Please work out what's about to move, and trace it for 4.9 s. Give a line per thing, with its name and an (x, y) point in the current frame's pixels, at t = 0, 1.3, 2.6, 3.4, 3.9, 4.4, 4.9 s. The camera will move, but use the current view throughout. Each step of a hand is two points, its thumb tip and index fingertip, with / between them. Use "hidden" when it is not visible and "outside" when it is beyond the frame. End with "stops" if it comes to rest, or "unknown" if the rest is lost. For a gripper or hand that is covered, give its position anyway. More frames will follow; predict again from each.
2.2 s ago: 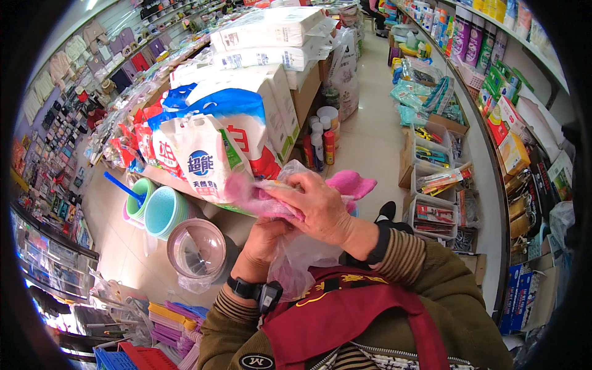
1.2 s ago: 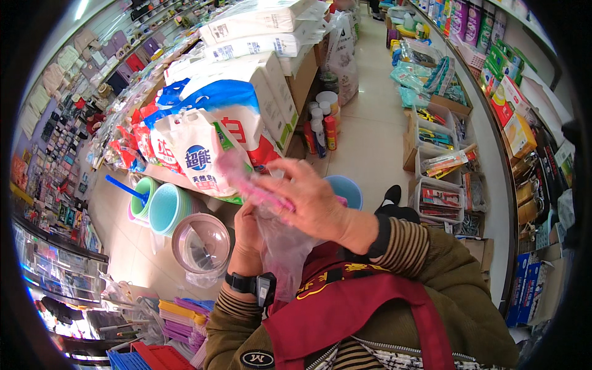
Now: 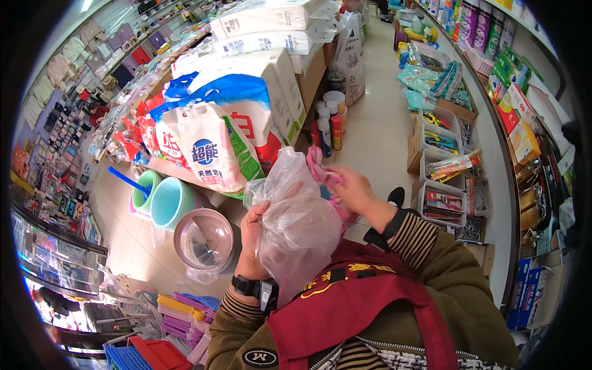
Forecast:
translucent plastic bag: (294, 222) (280, 212) (302, 222) (296, 220) (285, 209) (298, 199) (278, 205)
pink and white cloth: (328, 183) (370, 173) (322, 173) (335, 180) (345, 198) (369, 169) (377, 165)
left hand: (267, 207)/(286, 190) (256, 225)/(259, 208) (286, 220)/(292, 188) (273, 225)/(283, 193) (241, 232)/(252, 207) (237, 227)/(247, 197) (184, 217)/(217, 209)
right hand: (326, 183)/(321, 165) (390, 134)/(376, 128) (317, 180)/(317, 167) (325, 166)/(324, 157) (345, 167)/(329, 170) (384, 139)/(367, 136) (386, 140)/(375, 134)

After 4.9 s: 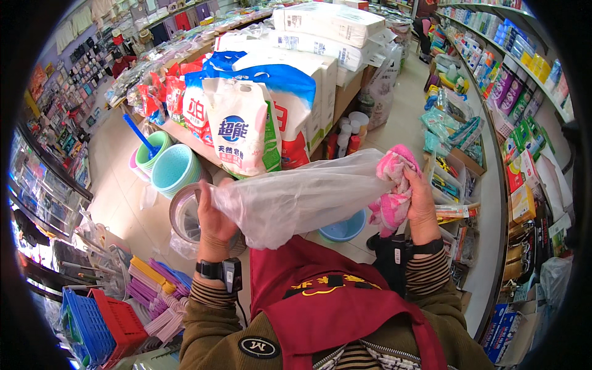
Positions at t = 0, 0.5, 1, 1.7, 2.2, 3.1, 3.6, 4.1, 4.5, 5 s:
translucent plastic bag: (298, 197) (327, 207) (320, 209) (350, 177) (340, 178) (314, 209) (314, 206) (325, 254) (321, 238) (328, 245)
pink and white cloth: (393, 188) (385, 195) (387, 194) (337, 209) (331, 201) (395, 198) (393, 196) (334, 195) (351, 185) (353, 178)
left hand: (200, 182)/(236, 184) (287, 213)/(292, 213) (286, 194)/(299, 195) (314, 214)/(329, 183) (313, 222)/(322, 190) (289, 218)/(299, 187) (295, 190)/(304, 186) (325, 230)/(337, 203) (322, 201)/(332, 191) (327, 202)/(332, 178)
right hand: (407, 168)/(398, 160) (400, 170)/(390, 161) (399, 170)/(390, 162) (323, 213)/(327, 192) (322, 205)/(327, 189) (427, 175)/(410, 168) (403, 178)/(395, 172) (341, 181)/(341, 163) (350, 184)/(343, 177) (336, 196)/(335, 181)

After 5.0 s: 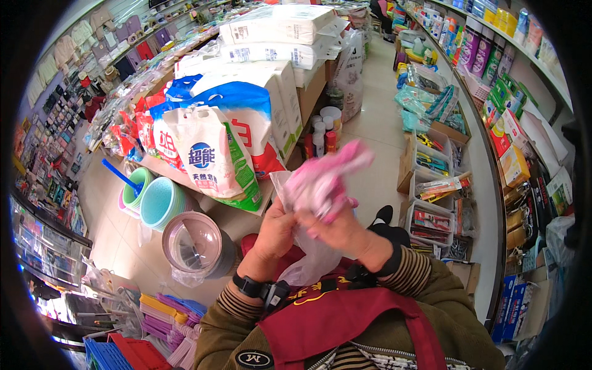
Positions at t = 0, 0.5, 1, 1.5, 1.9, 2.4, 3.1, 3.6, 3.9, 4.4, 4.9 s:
translucent plastic bag: (313, 254) (307, 237) (297, 222) (289, 250) (289, 207) (260, 218) (272, 244) (281, 240) (273, 206) (344, 181) (307, 191)
pink and white cloth: (322, 183) (332, 177) (341, 189) (276, 225) (348, 189) (352, 215) (326, 165) (345, 213) (336, 241) (367, 194) (366, 220)
left hand: (303, 212)/(303, 186) (301, 227)/(308, 195) (279, 196)/(293, 180) (246, 184)/(270, 166) (251, 186)/(275, 172) (195, 199)/(221, 175) (244, 235)/(261, 221) (253, 234)/(256, 206) (308, 250)/(330, 224) (297, 254)/(301, 252) (241, 215)/(251, 196)
right hand: (308, 206)/(305, 191) (319, 183)/(320, 178) (339, 166)/(337, 159) (311, 237)/(297, 225) (345, 186)/(345, 167) (342, 188)/(337, 192) (316, 199)/(315, 183) (335, 192)/(331, 196) (322, 200)/(311, 208) (388, 160)/(371, 152) (387, 176)/(374, 167)

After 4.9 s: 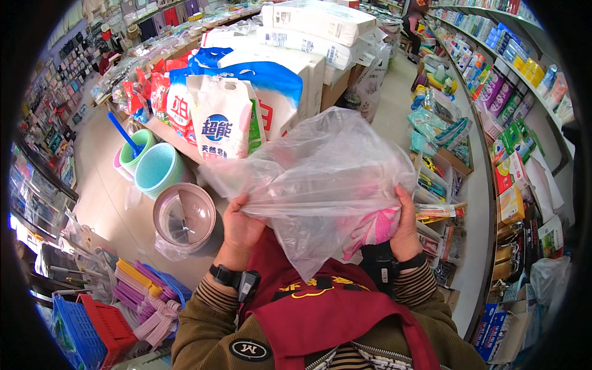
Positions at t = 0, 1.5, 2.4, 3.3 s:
translucent plastic bag: (319, 185) (309, 227) (298, 174) (297, 211)
pink and white cloth: (370, 225) (363, 175) (346, 202) (352, 175)
left hand: (247, 196)/(261, 179) (294, 191)/(313, 186) (235, 175)/(256, 160) (250, 188)/(274, 166)
right hand: (399, 187)/(386, 176) (355, 173)/(359, 146) (352, 195)/(348, 187) (350, 192)/(351, 167)

